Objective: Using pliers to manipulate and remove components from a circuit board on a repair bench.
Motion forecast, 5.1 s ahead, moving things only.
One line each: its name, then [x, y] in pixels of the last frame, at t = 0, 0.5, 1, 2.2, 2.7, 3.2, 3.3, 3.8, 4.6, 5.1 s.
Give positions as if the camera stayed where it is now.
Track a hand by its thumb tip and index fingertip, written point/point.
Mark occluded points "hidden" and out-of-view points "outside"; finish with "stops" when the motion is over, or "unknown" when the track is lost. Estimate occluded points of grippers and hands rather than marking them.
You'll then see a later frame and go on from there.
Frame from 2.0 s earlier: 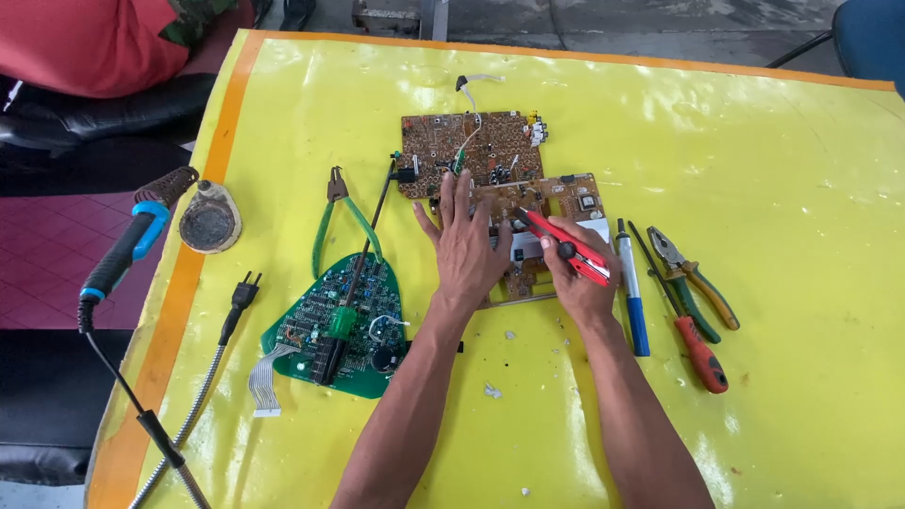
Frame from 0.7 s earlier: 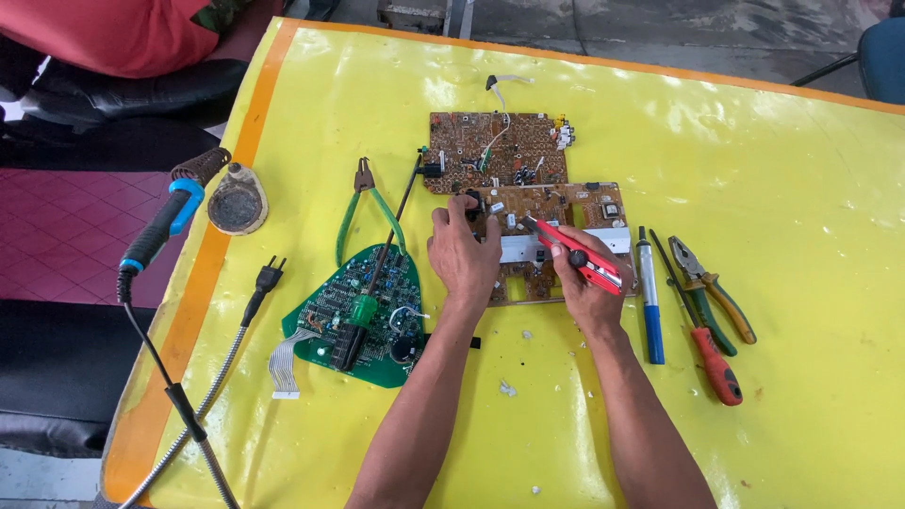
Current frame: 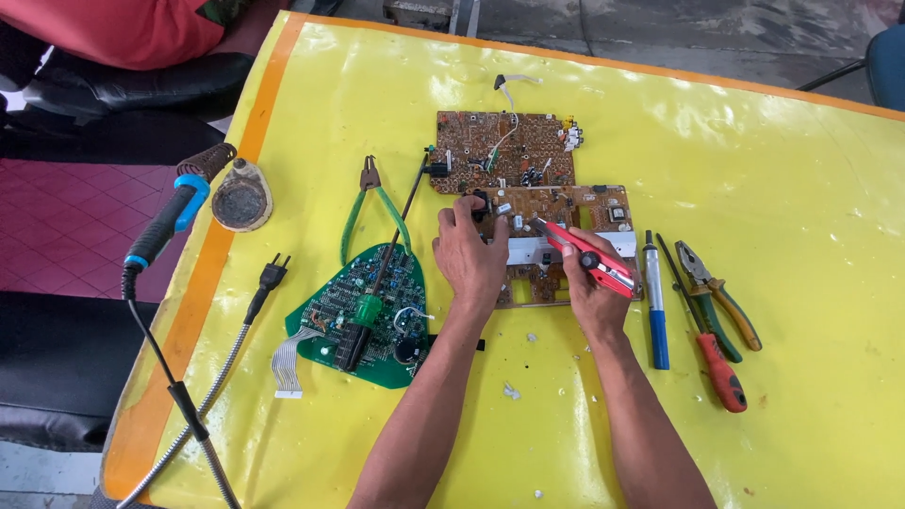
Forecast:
red utility knife: [590, 259] [595, 257] [582, 242] [526, 243] [529, 242] [704, 295] [698, 310] [690, 312] [705, 323] [705, 323]
right hand: [566, 250]/[572, 231] [576, 249]/[582, 232] [583, 239]/[586, 226] [548, 234]/[548, 206] [541, 234]/[547, 211] [681, 273]/[680, 249] [687, 302]/[672, 264] [700, 297]/[664, 276] [708, 319]/[737, 294] [732, 306]/[737, 295]

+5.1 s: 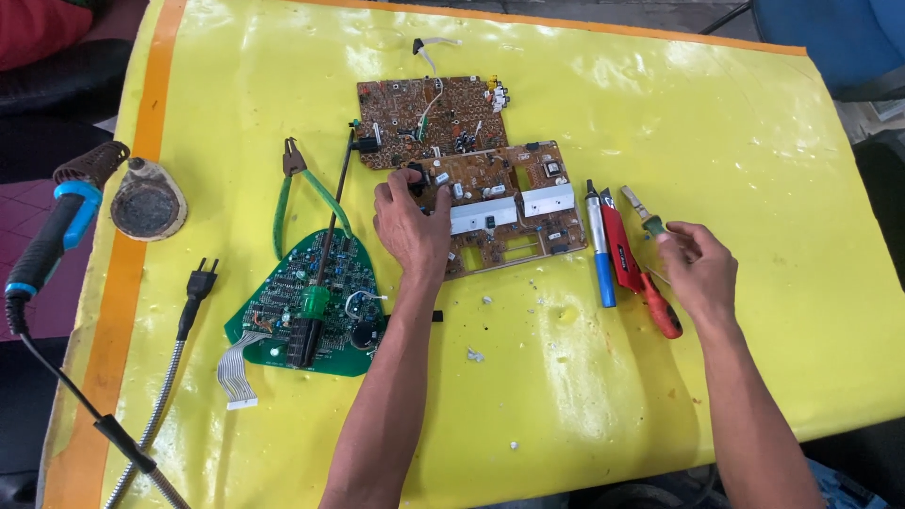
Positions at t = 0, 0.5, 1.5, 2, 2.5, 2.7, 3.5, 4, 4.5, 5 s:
green and yellow combination pliers: [658, 230] [652, 223] [682, 192] [613, 202] [591, 223] [589, 224] [604, 216] [571, 217] [574, 220] [589, 220]
left hand: [444, 191]/[416, 180] [445, 195]/[416, 180] [445, 193]/[417, 180] [444, 193]/[416, 180] [445, 192]/[417, 179] [445, 193]/[417, 179] [443, 192]/[415, 176] [542, 226]/[537, 198] [547, 230]/[541, 201] [517, 214]/[522, 198]
right hand: [661, 240]/[665, 229] [649, 263]/[665, 243] [665, 176]/[664, 183] [599, 183]/[589, 165] [572, 212]/[566, 196] [562, 217]/[557, 203] [600, 205]/[591, 191] [556, 219]/[557, 214] [551, 233]/[544, 198] [565, 222]/[568, 186]

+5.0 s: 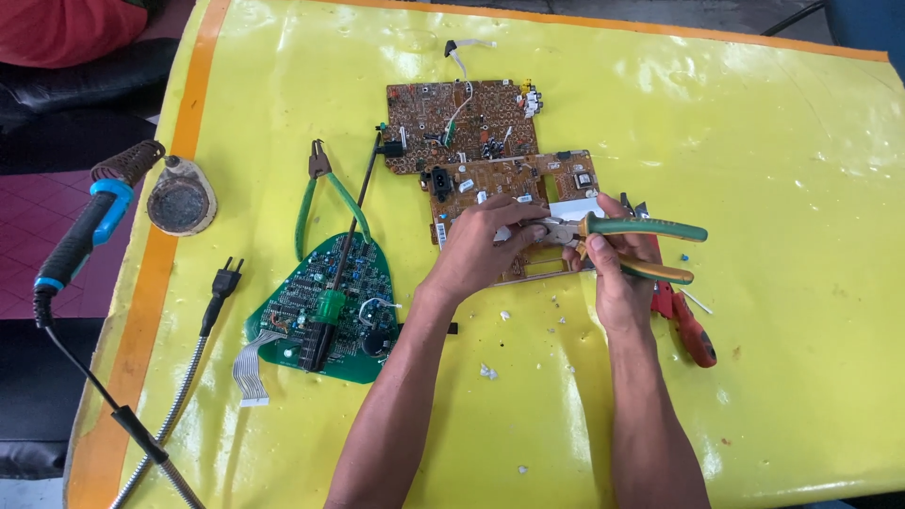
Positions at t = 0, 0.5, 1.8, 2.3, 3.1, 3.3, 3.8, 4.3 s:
green and yellow combination pliers: [617, 242] [627, 239] [627, 245] [639, 240] [645, 248] [639, 246] stops
left hand: [539, 230]/[546, 213] [528, 236]/[521, 195] [505, 215]/[500, 194] [492, 211]/[464, 176] [495, 212]/[466, 178] [495, 211]/[467, 178] [496, 213]/[468, 177] [483, 214]/[467, 177]
right hand: [591, 241]/[598, 202] [610, 227]/[604, 204] [605, 233]/[610, 217] [621, 228]/[617, 214] [618, 238]/[614, 220] [612, 238]/[611, 217] [611, 235]/[610, 212] [608, 228]/[603, 206]

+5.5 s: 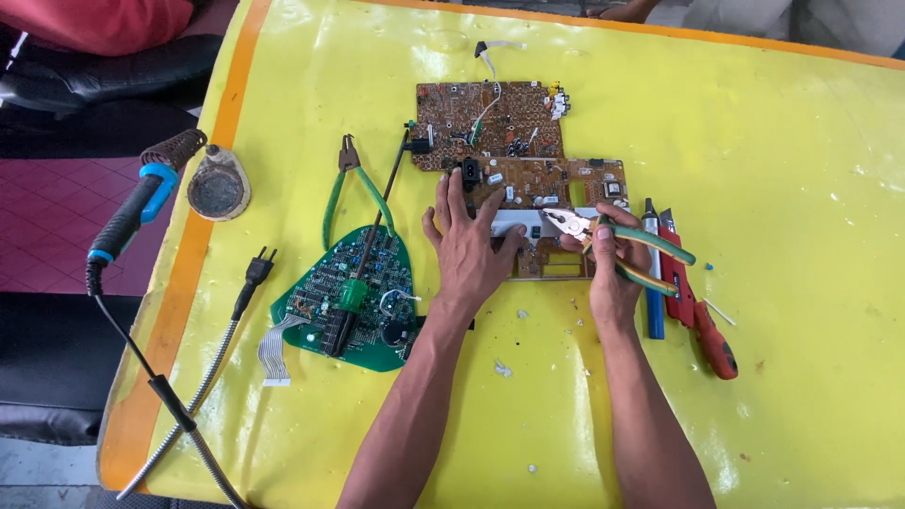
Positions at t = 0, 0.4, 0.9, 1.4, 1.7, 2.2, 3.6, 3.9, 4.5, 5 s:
green and yellow combination pliers: [615, 243] [620, 236] [592, 204] [581, 209] [580, 207] [580, 204] [605, 198] stops
left hand: [522, 229]/[500, 199] [519, 218]/[502, 206] [519, 219]/[500, 204] [520, 219]/[501, 202] [508, 211]/[499, 208] [516, 217]/[501, 200] [515, 202]/[474, 205] [497, 197]/[481, 202] [515, 202]/[505, 198] [519, 203]/[500, 201]
right hand: [603, 230]/[598, 206] [600, 218]/[598, 193] [564, 191]/[565, 169] [551, 195]/[553, 174] [556, 195]/[559, 174] [552, 196]/[551, 174] [580, 185]/[580, 165] [573, 187]/[573, 166] [569, 187]/[573, 166] [578, 184]/[581, 165]

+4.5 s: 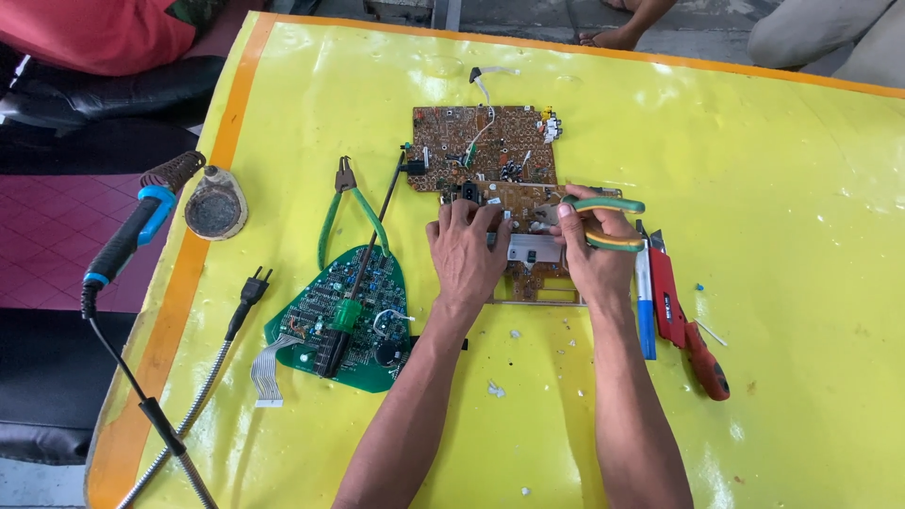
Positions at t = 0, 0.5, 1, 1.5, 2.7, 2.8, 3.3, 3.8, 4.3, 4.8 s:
green and yellow combination pliers: [588, 221] [594, 218] [598, 219] [599, 218] [600, 218] [599, 219] [584, 221] [569, 224] stops
left hand: [509, 221]/[499, 217] [513, 222]/[493, 220] [510, 221]/[498, 220] [507, 218]/[494, 215] [507, 219]/[493, 217] [506, 216]/[492, 218] [480, 219]/[460, 202] [476, 217]/[468, 191] [476, 213]/[467, 191] [476, 221]/[463, 197]
right hand: [561, 208]/[564, 188] [569, 206]/[572, 187] [572, 206]/[576, 188] [576, 206]/[581, 189] [579, 205]/[583, 185] [575, 206]/[579, 189] [557, 209]/[557, 186] [541, 215]/[542, 193] stops

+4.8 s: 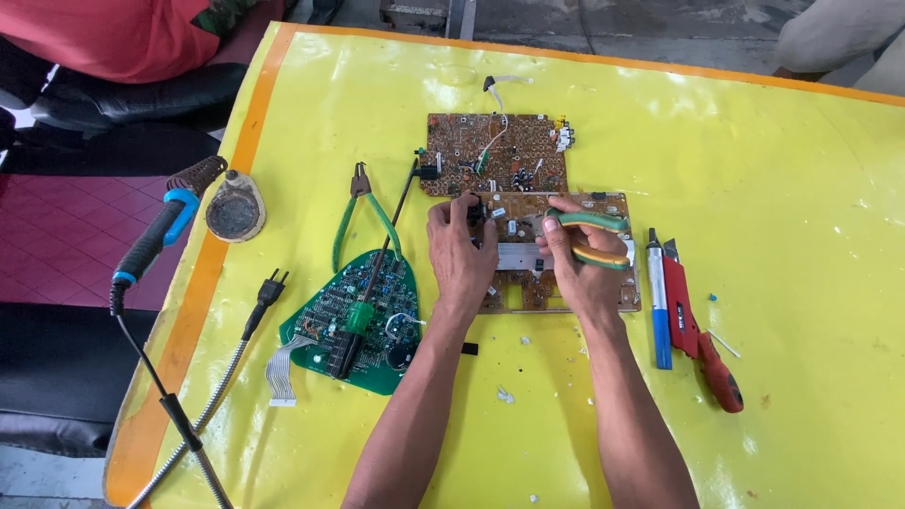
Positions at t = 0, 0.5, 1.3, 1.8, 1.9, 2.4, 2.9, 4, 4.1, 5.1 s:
green and yellow combination pliers: [577, 233] [543, 240] [540, 245] [548, 239] [546, 236] [553, 234] [575, 230] [618, 221] [616, 220] [639, 217]
left hand: [488, 226]/[475, 202] [475, 226]/[474, 202] [469, 236]/[475, 209] [468, 237]/[475, 232] [470, 236]/[474, 231] [473, 232]/[477, 230] [489, 225]/[485, 225] [521, 237]/[530, 226] [520, 237]/[531, 225] [516, 253]/[548, 230]
right hand: [550, 224]/[549, 203] [514, 234]/[515, 213] [512, 232]/[515, 208] [523, 229]/[526, 206] [522, 230]/[521, 209] [532, 227]/[531, 206] [547, 223]/[547, 203] [593, 208]/[597, 192] [590, 210]/[593, 195] [619, 204]/[625, 188]

